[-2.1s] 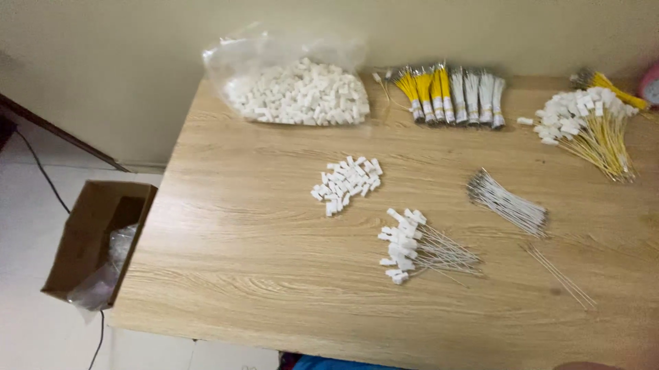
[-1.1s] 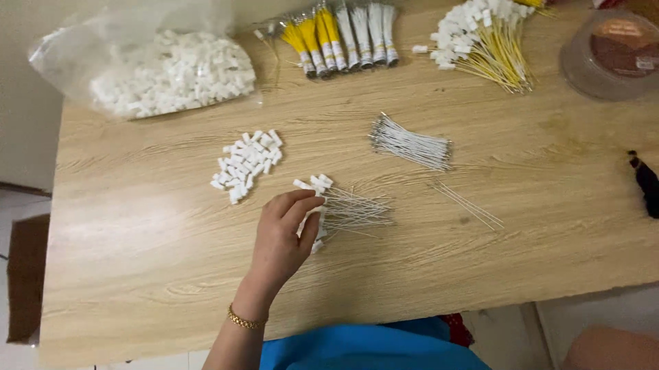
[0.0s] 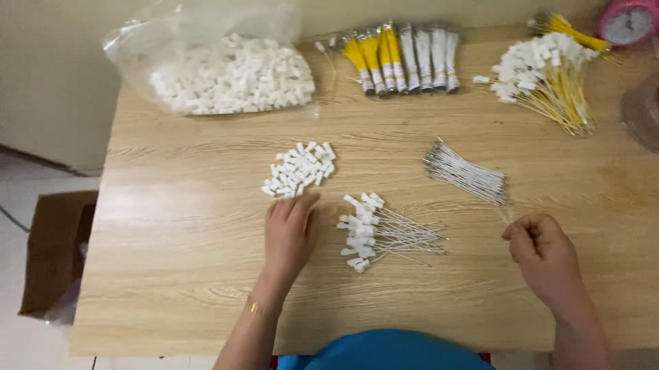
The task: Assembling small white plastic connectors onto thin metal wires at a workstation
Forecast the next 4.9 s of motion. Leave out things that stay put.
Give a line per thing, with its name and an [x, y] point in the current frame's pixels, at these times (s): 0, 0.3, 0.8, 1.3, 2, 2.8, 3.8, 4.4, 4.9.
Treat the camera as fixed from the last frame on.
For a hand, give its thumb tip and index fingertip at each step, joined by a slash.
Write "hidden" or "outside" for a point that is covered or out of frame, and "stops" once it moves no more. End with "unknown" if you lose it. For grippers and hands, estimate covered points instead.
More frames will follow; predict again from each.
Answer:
few thin white wires: [508, 219] [443, 212] [411, 199] [411, 204] [407, 213] [400, 211] hidden [402, 199] [407, 208]
small white plastic connector: hidden hidden hidden [356, 192] [364, 198] [364, 202] [368, 212] hidden hidden
left hand: [314, 209]/[318, 196] [343, 176]/[328, 147] [328, 188]/[330, 179] [356, 200]/[355, 181] [358, 202]/[361, 191] [359, 204]/[358, 198] [331, 177]/[330, 171] [367, 196]/[363, 176] [362, 192]/[368, 186]
right hand: [516, 229]/[512, 235] [449, 220]/[446, 219] [404, 207]/[404, 200] [396, 212]/[397, 208] [394, 216]/[398, 212] [385, 211]/[386, 208] [382, 215]/[379, 211] [392, 200]/[391, 196] [389, 209]/[393, 207]

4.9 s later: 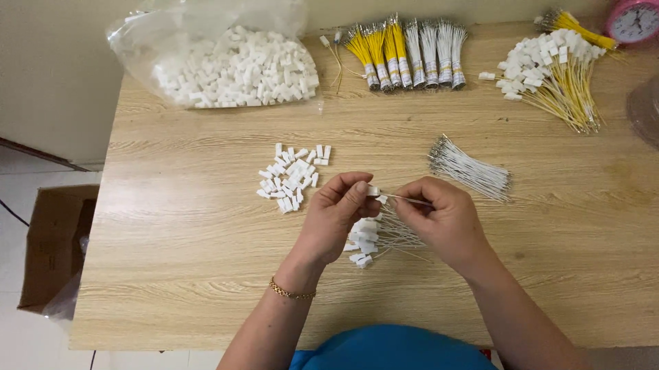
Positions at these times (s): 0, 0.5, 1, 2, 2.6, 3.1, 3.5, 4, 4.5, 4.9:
few thin white wires: [410, 200] [409, 200] [403, 199] [393, 211] [393, 205] [397, 189] [396, 198] [395, 200] [399, 198] [394, 204]
small white plastic connector: hidden hidden hidden hidden hidden [353, 171] [371, 186] [372, 188] [381, 193] [383, 194]
left hand: [364, 184]/[370, 178] [366, 187]/[370, 186] [365, 187]/[368, 189] [367, 196]/[369, 198] [333, 153]/[325, 150] [363, 179]/[352, 153] [362, 179]/[366, 171] [359, 179]/[363, 178] [371, 185]/[370, 184] [375, 183]/[368, 176]
right hand: [392, 202]/[396, 199] [394, 199]/[395, 197] [392, 204]/[390, 204] [383, 212]/[381, 210] [398, 209]/[388, 200] [399, 189]/[397, 188] [397, 196]/[393, 196] [396, 199]/[395, 203] stops

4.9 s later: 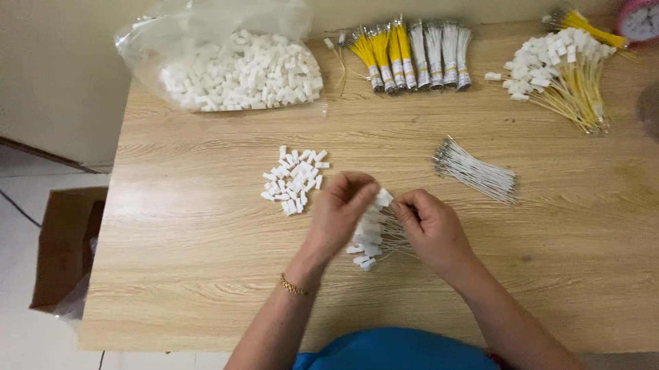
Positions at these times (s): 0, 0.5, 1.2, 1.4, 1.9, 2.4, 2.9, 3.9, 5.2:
bundle of white wires: [478, 168] [478, 168] [489, 150] [501, 149] [509, 146] [511, 135] [516, 130] [564, 115] [428, 222]
left hand: [376, 187]/[369, 180] [326, 170]/[324, 163] [415, 188]/[422, 174] [465, 213]/[475, 187] [467, 198]/[473, 172] [470, 184]/[489, 159] [470, 185]/[478, 170] [471, 172]/[484, 154] [322, 189]/[317, 189]
right hand: [398, 202]/[396, 208] [460, 180]/[458, 165] [480, 157]/[484, 152] [491, 155]/[493, 145] [480, 156]/[481, 152] [488, 150]/[487, 148] [489, 147]/[493, 151] [519, 122]/[523, 138] [412, 194]/[412, 208]

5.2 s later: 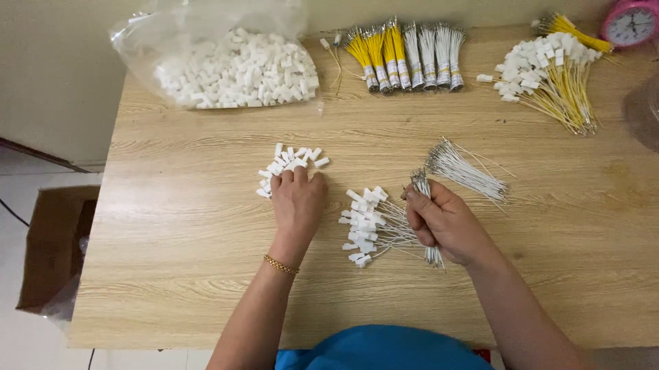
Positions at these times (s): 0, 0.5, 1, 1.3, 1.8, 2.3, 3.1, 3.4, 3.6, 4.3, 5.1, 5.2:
bundle of white wires: [426, 211] [422, 207] [411, 211] [409, 215] [406, 207] [400, 212] [486, 175] [429, 192] [415, 195] [419, 193] [419, 198] [416, 202]
small white plastic connector: hidden hidden [364, 196] [370, 199] [380, 203] hidden hidden hidden hidden hidden hidden hidden
small white plastic connector: [321, 161] [321, 161] [321, 161] [321, 161] [321, 161] [321, 161] [321, 161] [332, 167] [344, 173] [389, 196] [377, 196] [378, 197]
left hand: [319, 186]/[314, 186] [317, 196]/[314, 197] [354, 187]/[358, 179] [361, 188]/[364, 190] [372, 190]/[368, 193] [378, 193]/[372, 198] [385, 213]/[368, 198] [328, 170]/[324, 158] [324, 168]/[322, 163] [384, 196]/[388, 189] [364, 179]/[382, 188] [366, 180]/[383, 190]
right hand: [409, 189]/[409, 203] [402, 205]/[407, 210] [387, 211]/[391, 207] [390, 215]/[396, 207] [392, 212]/[390, 209] [392, 216]/[395, 209] [479, 167]/[480, 178] [412, 191]/[417, 201] [400, 191]/[401, 195] [398, 196]/[399, 198] [399, 200]/[404, 201] [399, 203]/[405, 202]

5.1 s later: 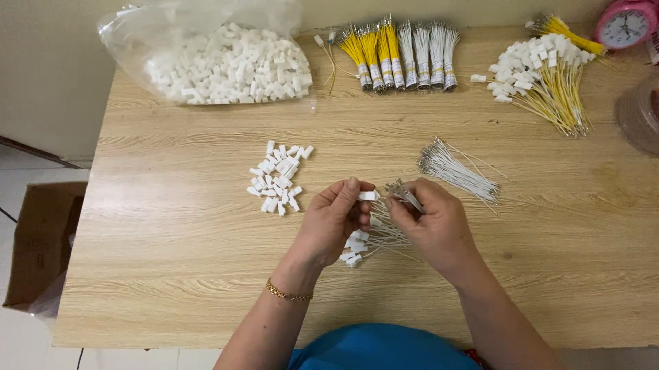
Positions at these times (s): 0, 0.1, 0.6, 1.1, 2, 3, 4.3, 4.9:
bundle of white wires: [409, 198] [406, 202] [399, 207] [392, 211] [431, 177] [410, 193] [411, 202] [405, 202]
left hand: [355, 178]/[373, 188] [357, 179]/[374, 190] [361, 179]/[372, 190] [368, 183]/[376, 192] [313, 157]/[307, 147] [379, 188]/[382, 190] [369, 175]/[379, 190] [374, 180]/[383, 191]
right hand: [389, 200]/[394, 201] [389, 203]/[395, 202] [388, 208]/[391, 202] [390, 215]/[388, 202] [418, 176]/[421, 197] [386, 194]/[389, 196] [391, 202]/[393, 206] [396, 201]/[397, 203]

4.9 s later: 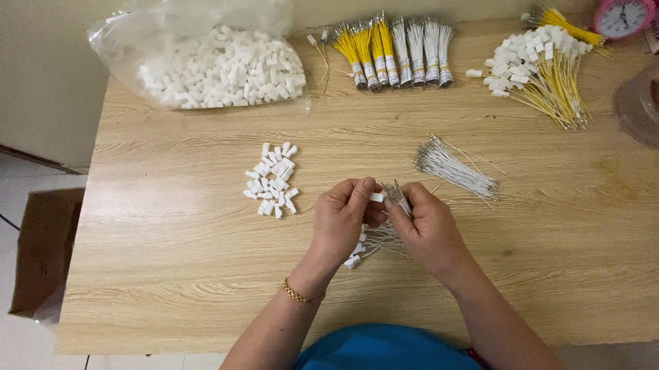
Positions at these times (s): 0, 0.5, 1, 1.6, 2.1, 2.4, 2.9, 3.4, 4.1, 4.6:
bundle of white wires: [401, 202] [398, 207] [498, 181] [407, 206] [399, 199] [412, 195] [416, 202] [412, 207] stops
left hand: [369, 181]/[379, 191] [376, 190]/[382, 200] [379, 203]/[370, 210] [300, 205]/[289, 206] [368, 196]/[372, 189] [373, 193]/[377, 198] [358, 186]/[367, 178] [362, 192]/[365, 178] [367, 191]/[365, 180] [371, 194]/[370, 184]
right hand: [391, 201]/[392, 204] [396, 214]/[399, 217] [485, 162]/[470, 166] [395, 194]/[389, 206] [394, 200]/[392, 222] [401, 193]/[394, 209] [388, 203]/[403, 218] [396, 209]/[398, 206] [396, 210]/[397, 206] [401, 213]/[399, 205]

